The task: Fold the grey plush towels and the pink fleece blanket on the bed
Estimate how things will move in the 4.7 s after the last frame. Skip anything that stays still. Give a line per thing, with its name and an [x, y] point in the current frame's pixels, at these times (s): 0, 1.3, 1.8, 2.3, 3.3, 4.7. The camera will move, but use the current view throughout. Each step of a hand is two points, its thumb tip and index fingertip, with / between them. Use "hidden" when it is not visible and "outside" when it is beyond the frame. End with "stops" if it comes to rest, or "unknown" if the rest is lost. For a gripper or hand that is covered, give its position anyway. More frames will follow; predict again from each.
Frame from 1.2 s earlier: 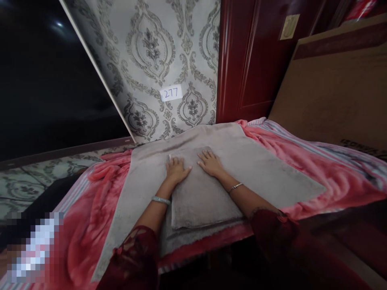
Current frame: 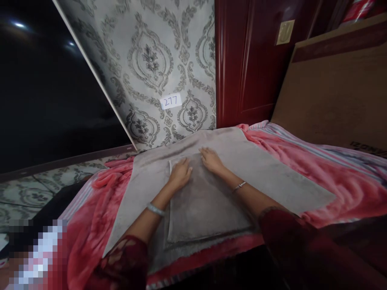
small grey plush towel: [201, 200] [201, 199] [201, 197] [195, 185] [190, 204] [184, 204]
left hand: [191, 169]/[190, 160] [175, 179]/[171, 170] unknown
right hand: [202, 158]/[198, 151] [203, 163]/[202, 154] [210, 163]/[212, 160] [210, 149]/[211, 146] [194, 169]/[193, 158] [186, 173]/[182, 166]

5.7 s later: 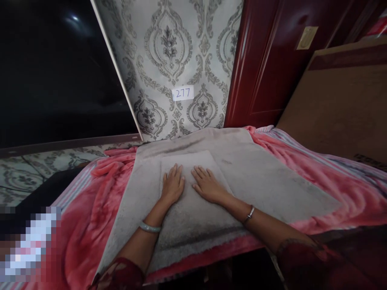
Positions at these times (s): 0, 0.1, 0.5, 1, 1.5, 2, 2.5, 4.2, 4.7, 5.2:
small grey plush towel: [195, 200] [195, 200] [195, 200] [195, 200] [195, 200] [199, 198] [202, 203] [158, 241] [181, 218] [199, 198]
left hand: [181, 177]/[181, 167] [184, 174]/[185, 165] [186, 163]/[185, 157] [179, 163]/[172, 157] [174, 222]/[174, 207] [162, 232]/[155, 216] [154, 257]/[152, 250] [112, 271]/[110, 259] [117, 201]/[110, 192] unknown
right hand: [192, 186]/[191, 173] [192, 185]/[191, 172] [192, 185]/[191, 173] [192, 184]/[191, 172] [203, 184]/[199, 172] [237, 203]/[233, 193] [228, 208]/[228, 201] [184, 179]/[185, 175] [214, 158]/[209, 147] [230, 178]/[228, 171]

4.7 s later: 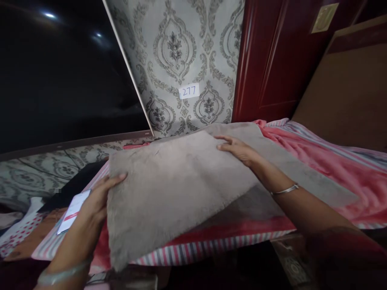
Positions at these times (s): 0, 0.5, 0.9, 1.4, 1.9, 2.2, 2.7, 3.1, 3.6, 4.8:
small grey plush towel: [175, 185] [201, 184] [201, 183] [201, 183] [201, 183] [201, 183] [201, 183] [201, 183] [199, 186] [202, 184]
right hand: [215, 148]/[212, 139] [234, 170]/[233, 163] [203, 160]/[203, 150] [204, 164]/[206, 156] [222, 163]/[223, 155] [208, 160]/[207, 151] [200, 170]/[200, 160] [220, 169]/[223, 159] [231, 170]/[233, 160] [229, 163]/[227, 160]

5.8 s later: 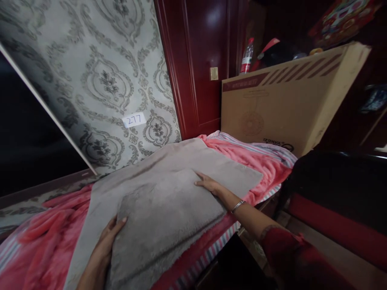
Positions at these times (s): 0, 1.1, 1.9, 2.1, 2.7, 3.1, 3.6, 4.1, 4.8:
left hand: [128, 215]/[124, 209] [136, 220]/[125, 210] [134, 217]/[119, 211] [134, 218]/[120, 209] [134, 218]/[121, 212] [139, 221]/[118, 210] [135, 218]/[118, 215] [135, 223]/[116, 209] [138, 228]/[122, 208]
right hand: [192, 183]/[191, 172] [136, 218]/[133, 207] [165, 187]/[163, 178] [148, 199]/[146, 190] [189, 182]/[188, 173] [165, 235]/[162, 214] [208, 193]/[206, 183] [156, 196]/[148, 179] [147, 198]/[147, 194]

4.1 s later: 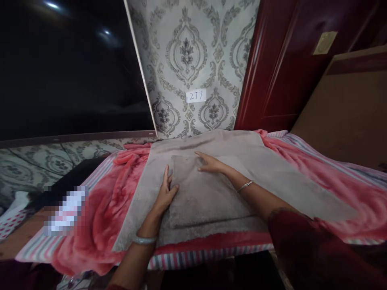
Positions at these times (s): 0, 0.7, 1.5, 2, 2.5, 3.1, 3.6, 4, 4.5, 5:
small grey plush towel: [212, 192] [212, 185] [217, 137] [235, 186] [227, 198] [354, 194] hidden hidden hidden hidden
left hand: [181, 183]/[166, 166] [181, 189]/[172, 167] [184, 183]/[192, 170] [202, 167]/[199, 163] unknown
right hand: [199, 171]/[194, 153] [194, 168]/[192, 165] [229, 105]/[230, 101] [250, 136]/[246, 139] [250, 179]/[247, 164] outside unknown

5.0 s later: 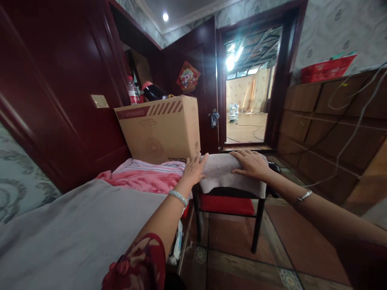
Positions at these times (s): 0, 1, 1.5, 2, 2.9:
left hand: [202, 176]/[207, 155] outside outside outside unknown

